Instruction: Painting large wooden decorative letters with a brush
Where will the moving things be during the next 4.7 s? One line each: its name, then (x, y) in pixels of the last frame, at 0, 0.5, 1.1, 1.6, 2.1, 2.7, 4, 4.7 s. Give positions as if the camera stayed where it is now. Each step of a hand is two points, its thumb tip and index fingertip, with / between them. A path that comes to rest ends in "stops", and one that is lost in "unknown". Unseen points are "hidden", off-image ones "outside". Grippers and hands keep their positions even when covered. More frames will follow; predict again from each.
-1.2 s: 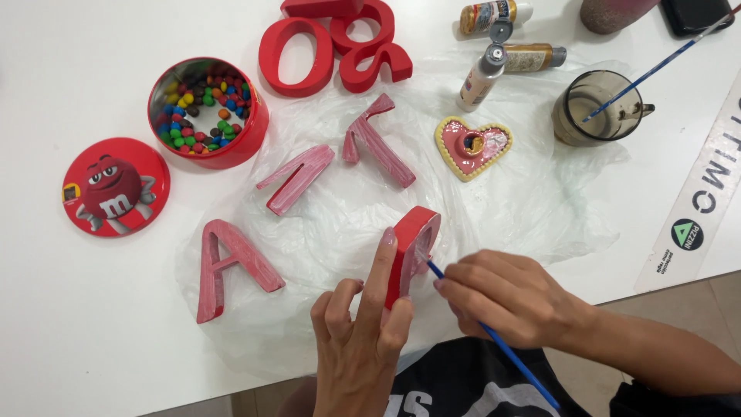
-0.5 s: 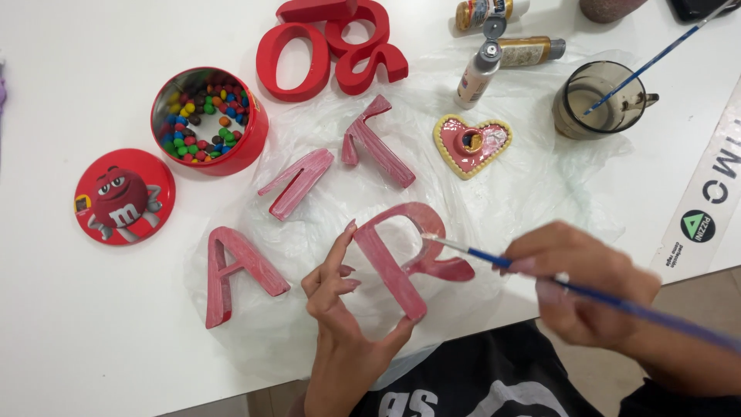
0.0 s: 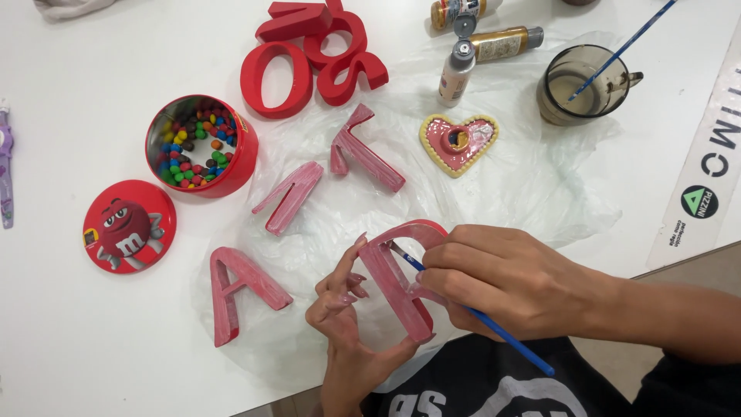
red wooden letter R: (405, 272) (407, 271) (409, 258) (414, 251) stops
blue paintbrush: (469, 308) (501, 327) (545, 297) (524, 271) (535, 246) (519, 255) (553, 240) (568, 242)
left hand: (429, 323)/(353, 311) (429, 318)/(353, 309) (418, 299)/(369, 312) (404, 297)/(385, 313) (412, 290)/(380, 312) (413, 290)/(380, 308) (421, 290)/(383, 305) (422, 286)/(384, 306)
right hand: (442, 284)/(428, 280) (455, 300)/(447, 288) (493, 279)/(474, 273) (488, 266)/(468, 258) (504, 236)/(493, 227) (492, 253)/(473, 243) (523, 234)/(507, 228) (536, 234)/(524, 229)

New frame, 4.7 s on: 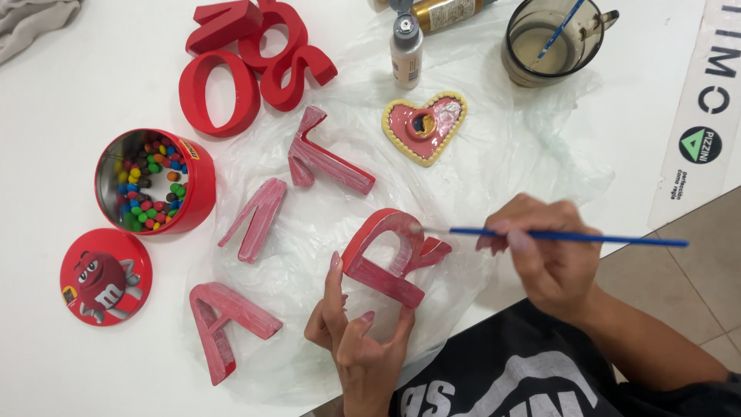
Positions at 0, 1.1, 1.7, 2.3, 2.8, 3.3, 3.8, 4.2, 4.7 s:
red wooden letter R: (391, 255) (371, 256) (360, 253) stops
blue paintbrush: (548, 235) (548, 269) (505, 237) (497, 228) (481, 262) (498, 253) (518, 237) (521, 251) (584, 223)
left hand: (409, 291)/(367, 326) (395, 287)/(341, 333) (383, 286)/(336, 319) (384, 285)/(336, 319) (384, 284)/(337, 317) (383, 282)/(336, 315) (385, 282)/(337, 316) (385, 281)/(336, 315) (391, 284)/(335, 326)
right hand: (513, 230)/(499, 226) (512, 264)/(496, 260) (465, 233)/(458, 228) (462, 227)/(452, 219) (451, 268)/(435, 256) (463, 255)/(450, 248) (484, 238)/(469, 232) (486, 251)/(476, 243) (561, 213)/(550, 215)

